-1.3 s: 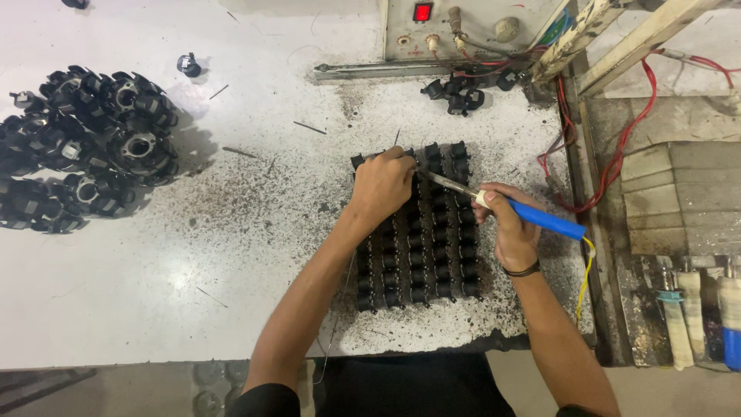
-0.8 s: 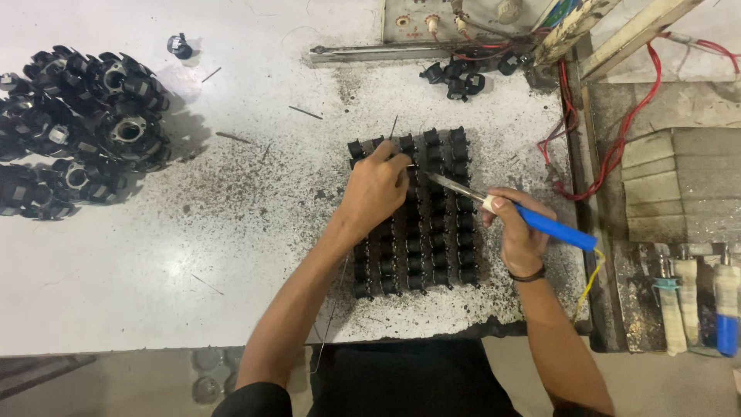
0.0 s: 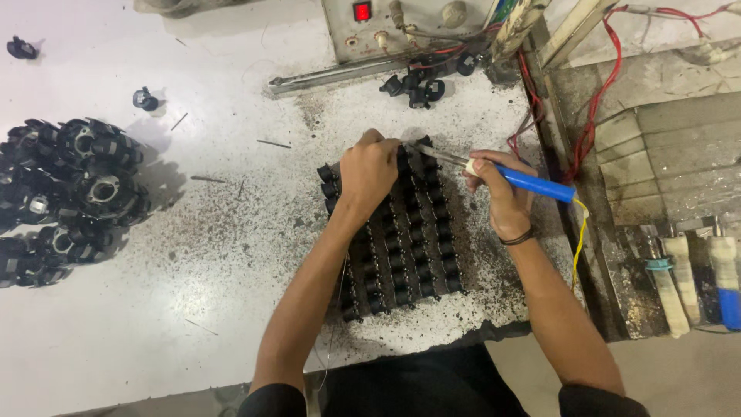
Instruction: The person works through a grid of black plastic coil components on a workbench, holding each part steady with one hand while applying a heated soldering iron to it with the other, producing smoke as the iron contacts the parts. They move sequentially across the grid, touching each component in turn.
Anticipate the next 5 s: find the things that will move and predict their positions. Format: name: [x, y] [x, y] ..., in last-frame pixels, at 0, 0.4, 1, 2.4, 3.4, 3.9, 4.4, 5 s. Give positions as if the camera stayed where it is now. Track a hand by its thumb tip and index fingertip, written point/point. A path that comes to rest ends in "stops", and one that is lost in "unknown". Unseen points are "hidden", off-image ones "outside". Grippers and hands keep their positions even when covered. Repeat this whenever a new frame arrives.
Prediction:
blue-handled soldering iron: [498, 173] [495, 167] [498, 168] [508, 184] [505, 185] [505, 186] [506, 186] [513, 206]
thin solder wire: [343, 269] [342, 273] [346, 259] [352, 259] [351, 276] [352, 268] [351, 265] [350, 282]
left hand: [396, 143]/[400, 140] [402, 140]/[401, 141] [400, 143]/[400, 145] [398, 155]/[400, 149] [404, 164]/[403, 163] [402, 162]/[406, 160] [402, 162]/[403, 159] [401, 178]/[404, 172]
right hand: [477, 160]/[471, 151] [475, 151]/[467, 146] [479, 149]/[470, 145] [489, 170]/[481, 163] [487, 174]/[479, 168] [486, 175]/[478, 168] [484, 175]/[478, 169] [495, 196]/[487, 189]

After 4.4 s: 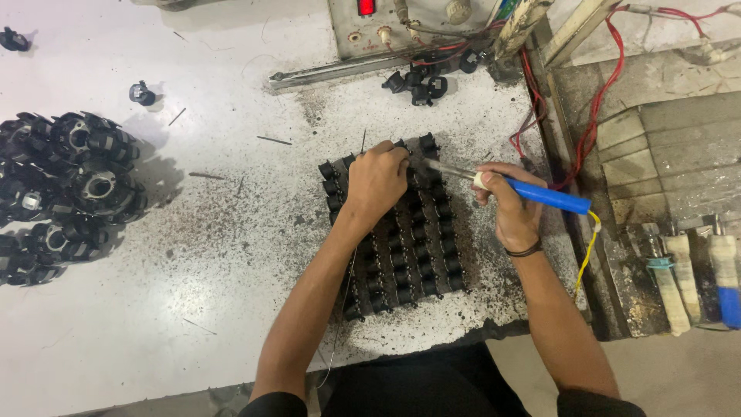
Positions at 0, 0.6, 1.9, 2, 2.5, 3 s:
blue-handled soldering iron: [508, 185] [515, 205] [518, 201] [513, 204] [512, 202] [523, 222]
thin solder wire: [352, 264] [351, 281] [353, 283] [353, 283] [351, 285] hidden
left hand: [404, 160]/[405, 158] [403, 177]/[406, 171] [406, 178]/[408, 179] [407, 177]/[408, 178] [410, 173]/[409, 170] [409, 159]/[423, 140]
right hand: [487, 174]/[480, 168] [497, 195]/[489, 189] [498, 191]/[490, 183] [495, 192]/[488, 185] [494, 193]/[485, 184] [507, 213]/[499, 203]

